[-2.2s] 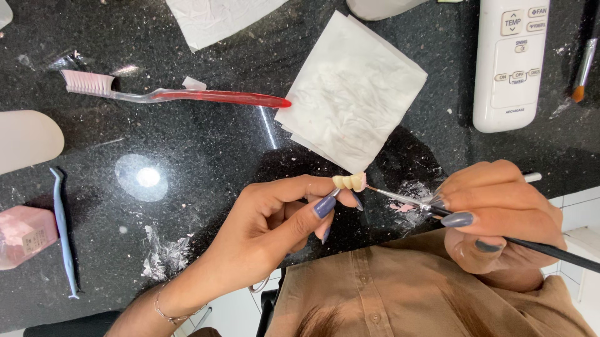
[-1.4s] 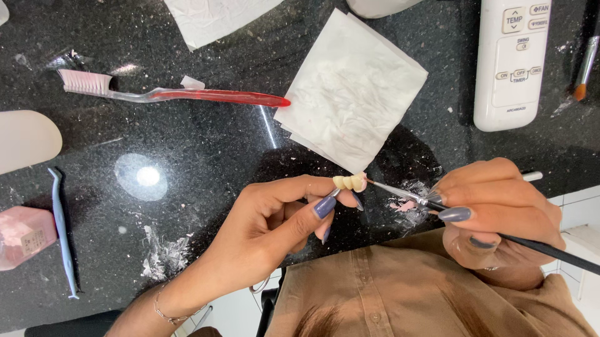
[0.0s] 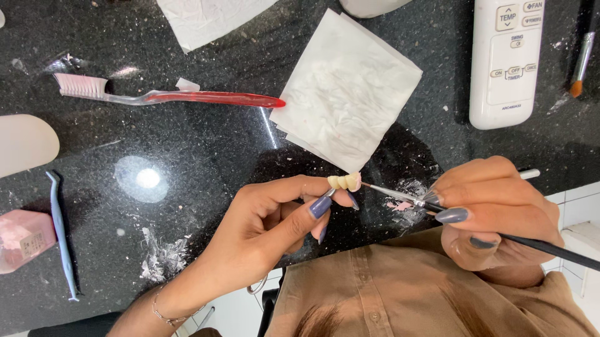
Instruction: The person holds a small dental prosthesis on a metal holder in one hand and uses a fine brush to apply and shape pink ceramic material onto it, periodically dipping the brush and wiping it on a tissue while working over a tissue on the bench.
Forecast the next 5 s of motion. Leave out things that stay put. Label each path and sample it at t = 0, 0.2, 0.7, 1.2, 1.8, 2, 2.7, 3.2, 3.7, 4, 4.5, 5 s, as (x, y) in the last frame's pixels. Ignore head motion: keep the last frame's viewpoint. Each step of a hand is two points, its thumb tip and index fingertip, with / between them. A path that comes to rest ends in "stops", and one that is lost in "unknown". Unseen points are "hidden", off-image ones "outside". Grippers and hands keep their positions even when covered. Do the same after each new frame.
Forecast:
fine black-handled brush: (487, 230) (488, 231) (487, 232) (487, 238) (486, 229) (489, 232) (487, 231) (484, 230) (485, 231) (485, 233) (480, 228) (480, 240)
right hand: (465, 236)/(457, 207) (481, 243)/(470, 216) (484, 242)/(468, 218) (479, 246)/(465, 221) (473, 238)/(467, 212) (476, 241)/(468, 214) (470, 240)/(465, 215) (456, 235)/(457, 211) (475, 240)/(469, 215) (477, 245)/(469, 218) (465, 236)/(465, 212) (474, 249)/(461, 225)

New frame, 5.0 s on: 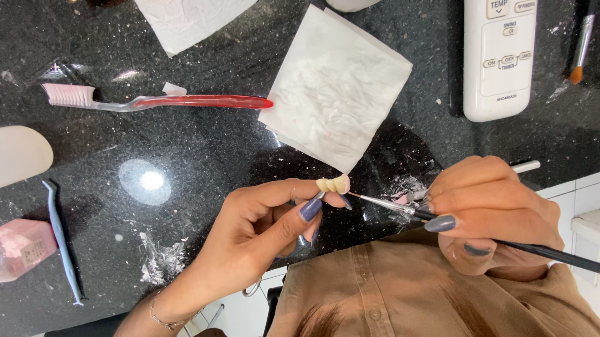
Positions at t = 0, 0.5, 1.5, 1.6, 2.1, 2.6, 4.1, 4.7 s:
dental bridge clamped in metal forceps: (331, 185) (333, 185) (343, 191) (343, 191) (345, 191) (338, 176) (285, 110) (279, 114)
fine black-handled brush: (478, 235) (480, 236) (486, 245) (493, 249) (489, 241) (523, 205) (458, 138) (419, 147)
left hand: (312, 209)/(336, 201) (312, 209)/(339, 199) (317, 210)/(344, 191) (317, 211)/(345, 191) (318, 210)/(344, 188) (313, 201)/(342, 190) (270, 152)/(299, 142) (269, 155)/(297, 142)
right hand: (472, 245)/(459, 220) (472, 247)/(456, 222) (474, 257)/(455, 231) (489, 262)/(468, 235) (464, 251)/(458, 225) (520, 224)/(530, 199) (390, 131)/(381, 115) (397, 149)/(382, 140)

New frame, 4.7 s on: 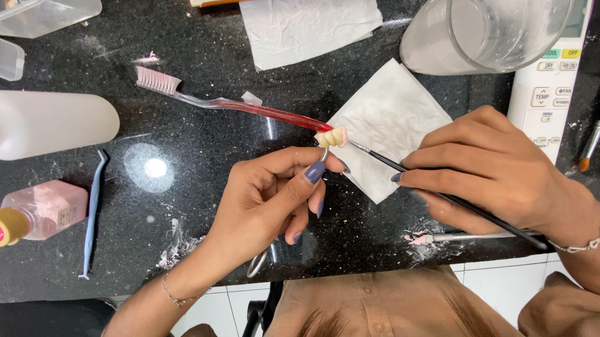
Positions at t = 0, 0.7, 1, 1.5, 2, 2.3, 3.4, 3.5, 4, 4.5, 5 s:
dental bridge clamped in metal forceps: (331, 139) (339, 150) (340, 155) (359, 178) (363, 184) stops
fine black-handled brush: (445, 195) (420, 195) (453, 195) (498, 251) (499, 238) (498, 239) (493, 259) (493, 262) (491, 259) (491, 263) (493, 257)
left hand: (315, 173)/(339, 166) (319, 179)/(343, 177) (321, 182)/(344, 181) (334, 196)/(355, 191) (337, 199)/(356, 189) (338, 200)/(357, 189) (334, 200)/(353, 195) stops
right hand: (423, 192)/(413, 181) (399, 203)/(397, 183) (432, 200)/(430, 184) (489, 258)/(475, 238) (478, 259)/(464, 228) (479, 254)/(472, 231) (485, 277)/(483, 248) (482, 282)/(479, 250) (474, 283)/(470, 248) (480, 292)/(475, 255) (481, 277)/(480, 247)

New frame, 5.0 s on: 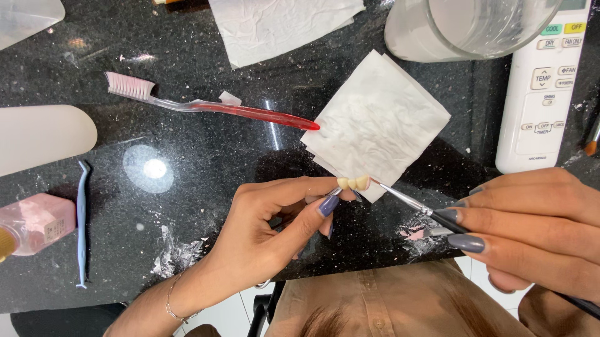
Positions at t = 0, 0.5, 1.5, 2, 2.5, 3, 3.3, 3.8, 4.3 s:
dental bridge clamped in metal forceps: (352, 183) (352, 185) (350, 186) (349, 184) (348, 182) (345, 178) (343, 183) (355, 184) (349, 164)
fine black-handled brush: (492, 252) (489, 255) (488, 261) (487, 265) (478, 268) (499, 269) (592, 47) (575, 27) (590, 74)
left hand: (327, 200)/(347, 193) (326, 200)/(346, 191) (325, 202)/(345, 190) (320, 203)/(344, 187) (319, 203)/(345, 188) (321, 199)/(346, 194) (324, 204)/(346, 200) (332, 205)/(356, 203) (328, 193)/(350, 190)
right hand: (480, 272)/(479, 242) (482, 278)/(479, 243) (480, 283)/(477, 248) (475, 296)/(473, 262) (456, 289)/(461, 265) (502, 278)/(501, 256) (553, 118)/(543, 110) (557, 43)/(562, 16) outside

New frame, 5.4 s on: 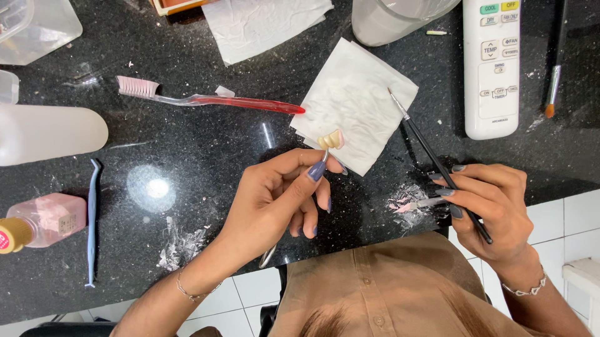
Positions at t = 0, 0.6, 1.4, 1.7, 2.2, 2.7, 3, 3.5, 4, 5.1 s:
dental bridge clamped in metal forceps: (330, 141) (327, 143) (316, 146) stops
fine black-handled brush: (439, 165) (493, 178) (508, 195) (507, 195) (506, 193) (498, 178) (504, 200) (503, 201) (502, 202) (510, 188)
metal spatula with pink paste on its tip: (436, 200) (436, 200) (465, 199) (463, 201) (462, 206) (440, 196) stops
left hand: (314, 171)/(336, 168) (311, 172)/(332, 171) (304, 173)/(323, 173) stops
right hand: (449, 199)/(452, 191) (505, 201)/(511, 198) (556, 189)/(531, 190) (551, 190)/(528, 188) (545, 190)/(521, 189) (556, 173)/(516, 187) (552, 192)/(523, 195) (556, 196)/(533, 196) (546, 196)/(523, 196) (574, 181)/(536, 193)

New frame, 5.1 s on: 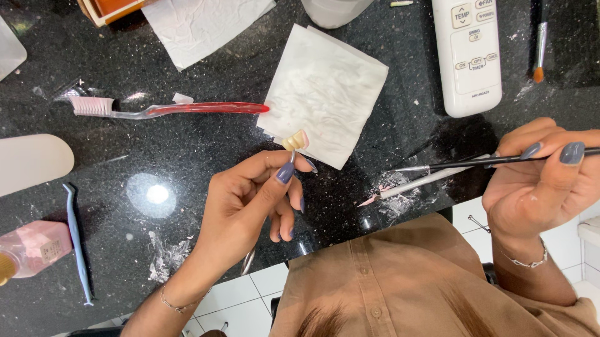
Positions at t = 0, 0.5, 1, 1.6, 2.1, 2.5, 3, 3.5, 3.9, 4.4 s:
dental bridge clamped in metal forceps: (294, 142) (295, 142) (295, 143) (300, 142) (322, 154) (328, 158) stops
fine black-handled brush: (504, 160) (504, 162) (491, 170) (491, 166) (483, 176) (476, 190) (476, 189) (472, 189) (471, 187) (471, 194)
left hand: (284, 172)/(306, 168) (284, 172)/(306, 168) (285, 173)/(306, 169) (287, 173)/(310, 168) (305, 181)/(331, 185) (309, 186)/(335, 190) stops
right hand: (571, 147)/(533, 163) (568, 145)/(531, 162) (536, 156)/(514, 163) (552, 148)/(519, 165) (538, 191)/(522, 177) (526, 209)/(518, 185) (522, 207)/(517, 187) (518, 205)/(516, 186) (518, 204)/(514, 184) (521, 212)/(515, 189)

